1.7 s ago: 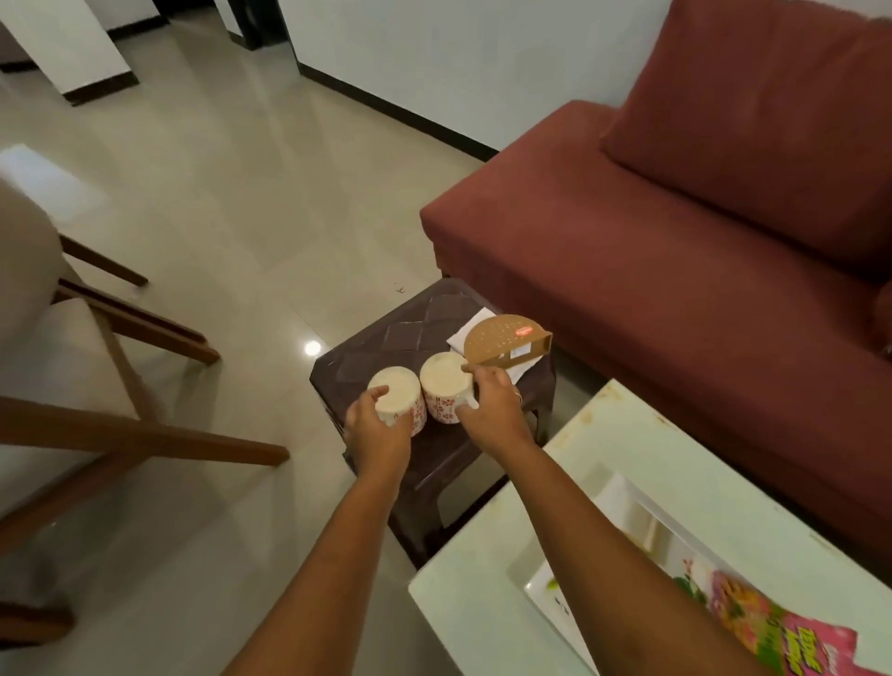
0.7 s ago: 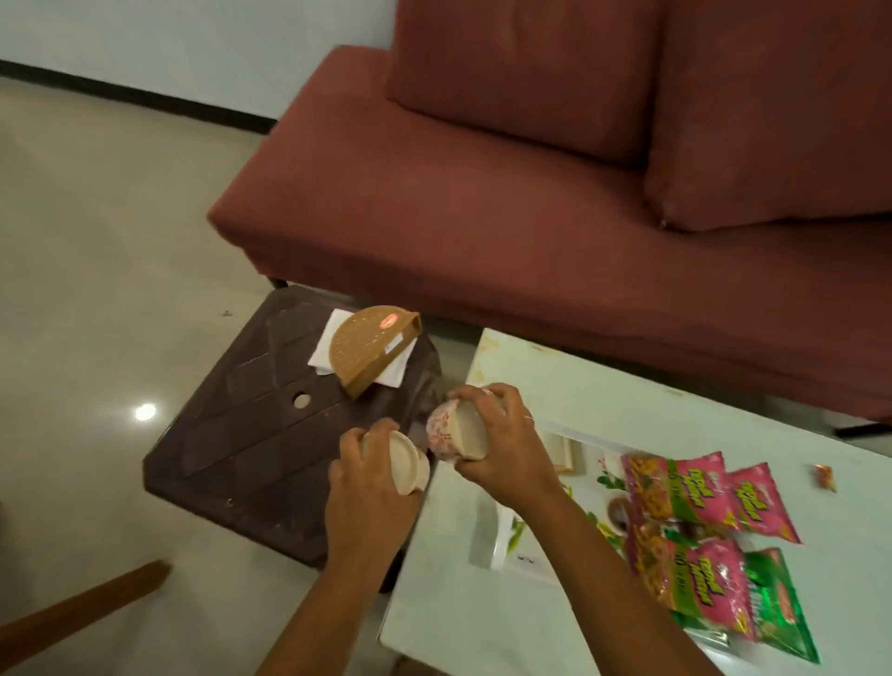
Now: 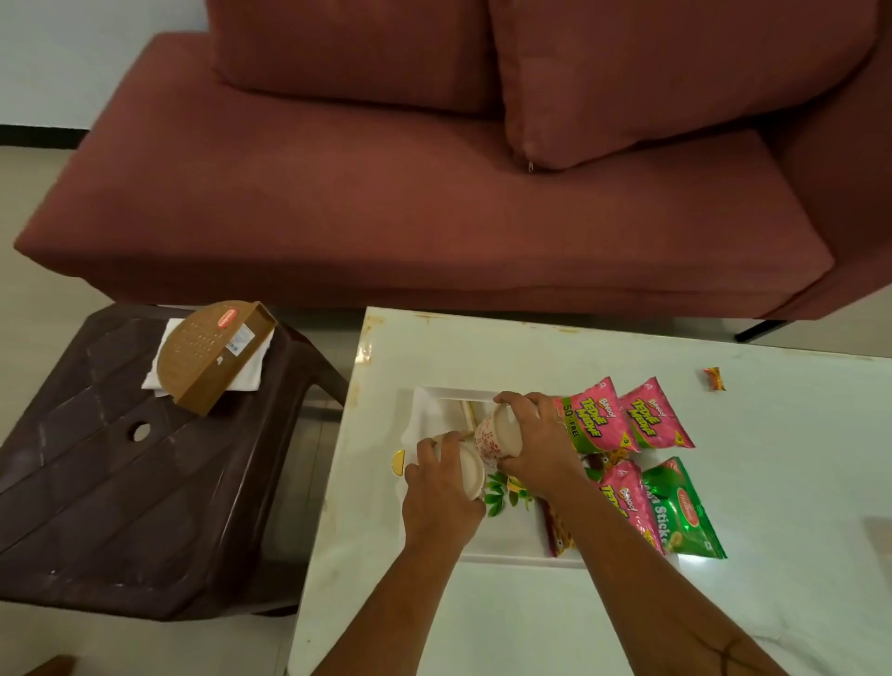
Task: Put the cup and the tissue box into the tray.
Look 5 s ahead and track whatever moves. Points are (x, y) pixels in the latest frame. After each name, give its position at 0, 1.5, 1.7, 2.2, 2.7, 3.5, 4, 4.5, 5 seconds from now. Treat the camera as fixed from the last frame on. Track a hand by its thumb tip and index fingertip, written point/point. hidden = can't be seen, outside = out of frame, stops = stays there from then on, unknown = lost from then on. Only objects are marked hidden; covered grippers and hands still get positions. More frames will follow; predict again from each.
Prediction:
white mug with red flowers: (467, 473) (528, 487) (527, 488) (525, 496) (507, 496) stops
white mug with red flowers: (498, 432) (503, 426) (504, 426) (514, 431) (516, 430) stops
brown half-round tissue holder: (213, 353) (213, 353) (213, 353) (213, 353) (213, 353) (209, 340) (321, 360) (438, 442) (445, 455)
left hand: (487, 494)/(456, 431) (505, 462)/(505, 536) (502, 465)/(485, 493) (498, 476)/(494, 465) (404, 466)/(412, 458) (187, 374)/(196, 372) (303, 378)/(290, 364) (457, 507)/(429, 458) (450, 516)/(455, 493)
right hand: (496, 461)/(497, 401) (516, 455)/(493, 390) (521, 454)/(496, 391) (537, 460)/(505, 396) (473, 421)/(434, 375) (201, 356)/(213, 321) (288, 351)/(345, 312) (444, 458)/(458, 419) (448, 496)/(470, 441)

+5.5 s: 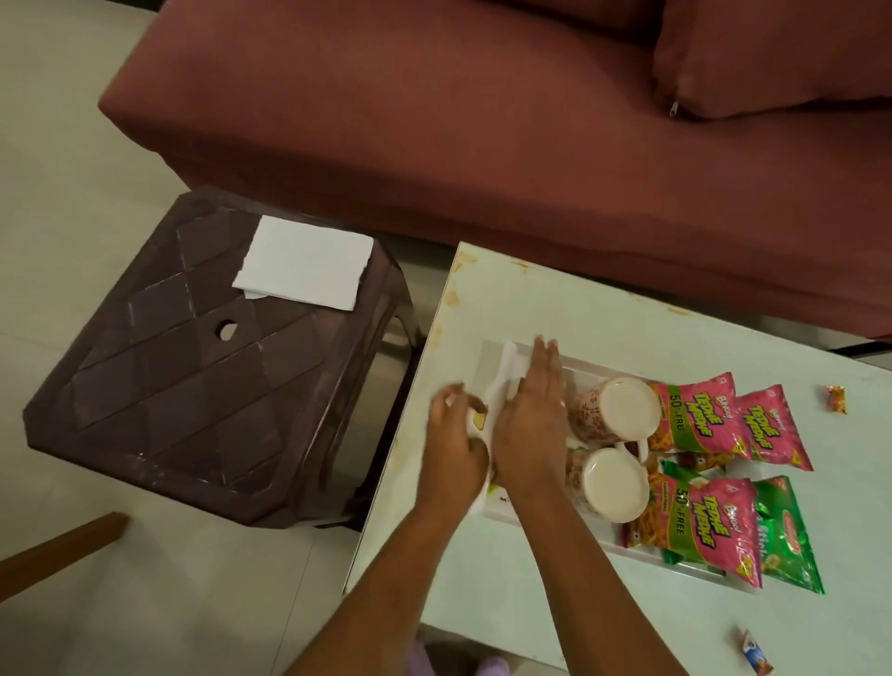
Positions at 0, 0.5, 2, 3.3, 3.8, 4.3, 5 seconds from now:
brown half-round tissue holder: (506, 401) (506, 401) (506, 401) (546, 417) (544, 414) (547, 414) (572, 432)
white paper tissues: (304, 262) (304, 263) (562, 401) (542, 402) (544, 404) (540, 424) (540, 424)
left hand: (468, 420)/(480, 398) (268, 300)/(246, 276) (537, 388)/(536, 364) (535, 432)/(532, 421) (539, 437)/(525, 419) (538, 444)/(526, 414) (607, 418)/(585, 381)
right hand: (503, 385)/(527, 333) (348, 263)/(349, 229) (584, 414)/(597, 383) (513, 472)/(537, 439) (514, 480)/(546, 432) (544, 460)/(573, 418) (726, 480)/(754, 440)

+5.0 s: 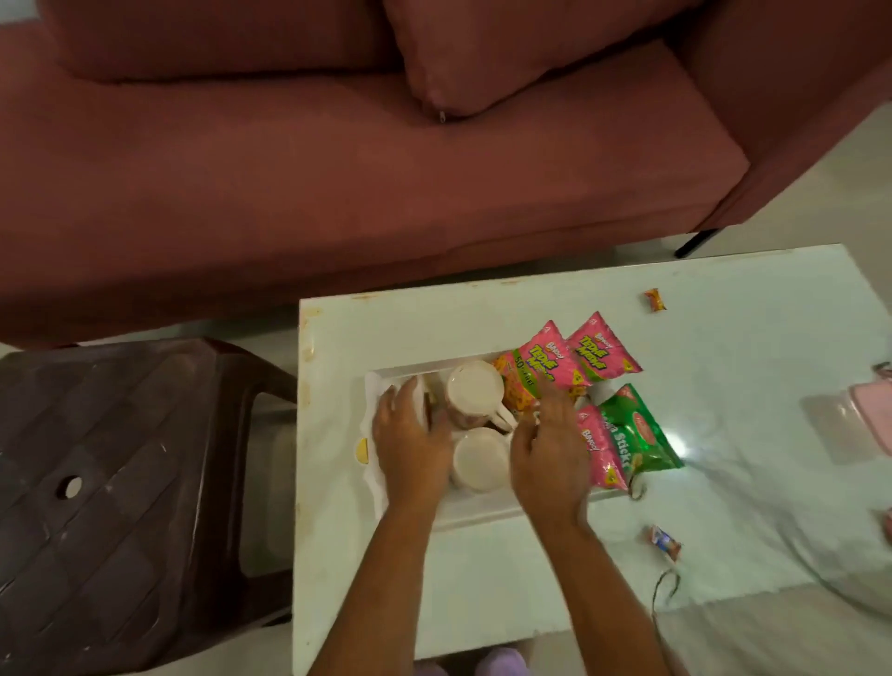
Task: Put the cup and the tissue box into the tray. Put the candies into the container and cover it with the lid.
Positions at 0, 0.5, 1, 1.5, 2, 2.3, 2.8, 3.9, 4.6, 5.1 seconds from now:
white mug with red flowers: (481, 459) (481, 459) (481, 459) (633, 420) (655, 427) (672, 426) stops
white mug with red flowers: (472, 392) (472, 392) (472, 392) (617, 358) (630, 365) stops
brown half-round tissue holder: (421, 401) (421, 401) (421, 401) (572, 408) (583, 413) (573, 410) stops
white paper tissues: (412, 434) (412, 434) (412, 434) (558, 408) (573, 409) stops
white serving tray: (495, 435) (495, 435) (514, 440) (645, 407) (654, 410) stops
pink container lid: (877, 414) (877, 414) (877, 414) (877, 414) (877, 414) (877, 414) (889, 412) (866, 401) outside (890, 429)
clear plastic container: (864, 421) (864, 421) (864, 421) (864, 421) (864, 421) (864, 421) (876, 419) (859, 408) outside (826, 414)
left hand: (441, 409)/(416, 385) (368, 407)/(356, 423) (386, 409)/(409, 425) (516, 365)/(539, 395) (530, 373)/(520, 406) (535, 379)/(502, 391) (738, 436)/(726, 397) (889, 407)/(849, 402) outside/(875, 353) (826, 431)/(788, 402)
right hand: (542, 418)/(551, 375) (683, 387)/(653, 408) (664, 368)/(633, 407) (795, 341)/(746, 390) (809, 345)/(772, 386) (820, 338)/(785, 365) outside (879, 411)/(888, 365) outside outside/(891, 419)

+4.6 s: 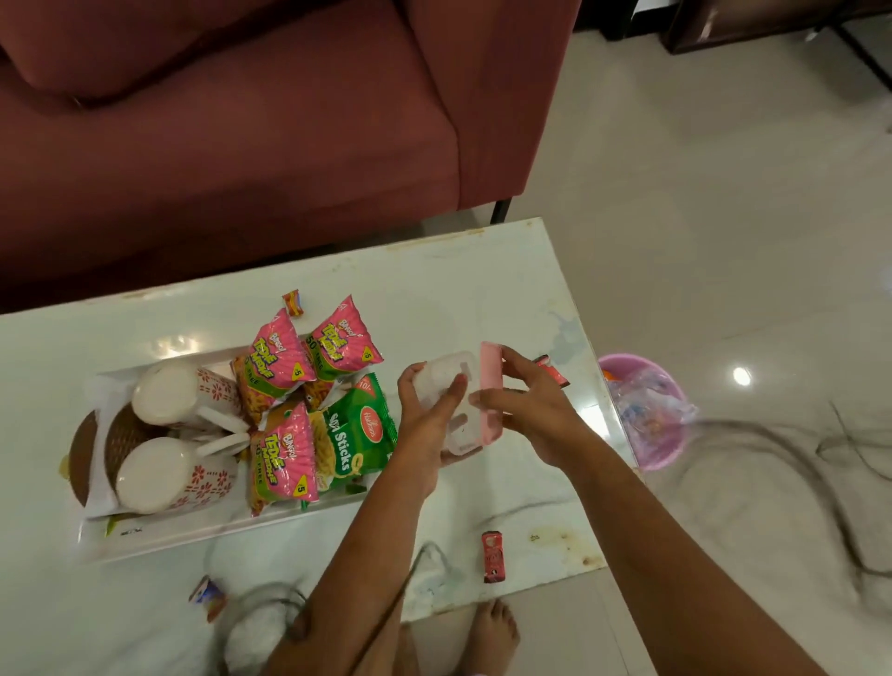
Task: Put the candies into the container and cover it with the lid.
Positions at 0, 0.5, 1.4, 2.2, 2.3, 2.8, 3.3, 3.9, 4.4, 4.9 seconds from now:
pink container lid: (491, 392) (528, 437) (519, 444) stops
clear plastic container: (452, 404) (445, 428) stops
red wrapped candy: (552, 371) (552, 371) (532, 370) (455, 420) (454, 425) (469, 441) stops
red wrapped candy: (493, 556) (493, 556) (493, 556) (493, 556) (493, 556) (493, 556) (467, 510) (457, 455) (450, 415) (450, 415)
blue and orange wrapped candy: (208, 597) (208, 597) (208, 597) (307, 548) (359, 507) (457, 419) (455, 420) hidden hidden hidden
left hand: (456, 369)/(435, 363) (436, 448)/(416, 415) (352, 541)/(340, 529) (335, 529)/(314, 530) (382, 495)/(356, 499) (453, 445)/(451, 437) (429, 441)/(435, 434) (258, 305)/(266, 297) (236, 265)/(275, 298) (252, 246)/(294, 284)
right hand: (475, 394)/(479, 350) (544, 433)/(533, 425) (539, 371)/(527, 364) (455, 422)/(455, 414) (465, 420)/(464, 409) (499, 467)/(500, 457) (469, 497)/(470, 476) (392, 344)/(386, 335) (296, 299)/(285, 291) (309, 302)/(307, 288)

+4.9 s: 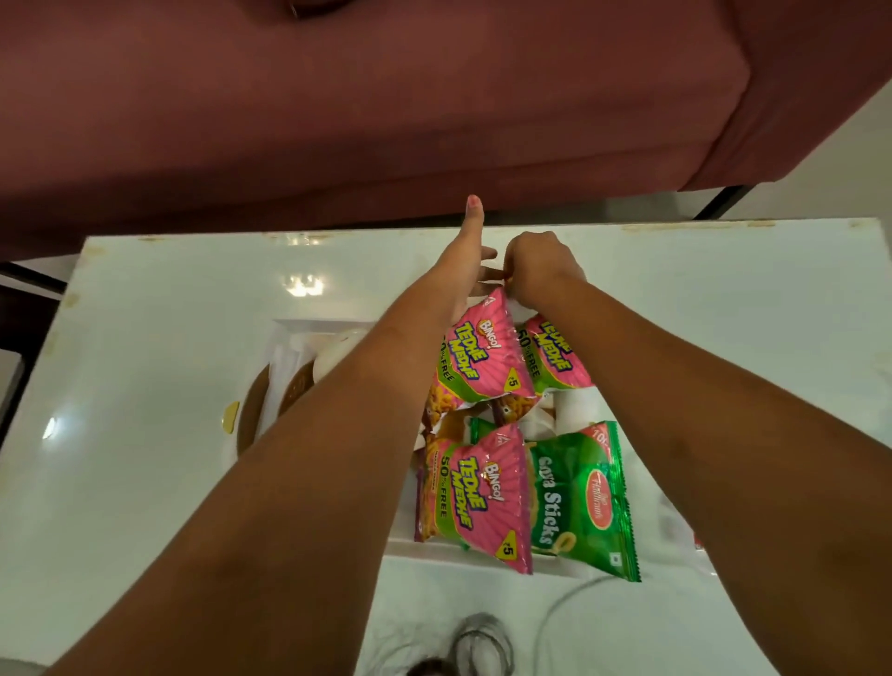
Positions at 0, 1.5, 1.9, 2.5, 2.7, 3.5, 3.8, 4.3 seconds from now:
pink container lid: (853, 592) (853, 592) (853, 592) outside outside (747, 514) (742, 522) (729, 513)
clear plastic container: (693, 537) (693, 537) (740, 514) (728, 517) (727, 519) (710, 508) (708, 516) (698, 509)
orange wrapped candy: hidden (767, 457) (731, 511) (731, 511) (731, 511) hidden hidden hidden
left hand: (480, 198)/(502, 256) (746, 416)/(769, 382) (734, 532)/(736, 476) (746, 554)/(679, 485) (727, 516)/(667, 474) (708, 525)/(682, 475) (697, 528)/(686, 475) (680, 520)/(678, 471)
right hand: (516, 283)/(512, 264) (766, 458)/(758, 440) (851, 541)/(843, 504) (820, 569)/(869, 549) outside/(891, 545) (809, 536)/(772, 512) (798, 544)/(763, 522) (755, 559)/(755, 504)

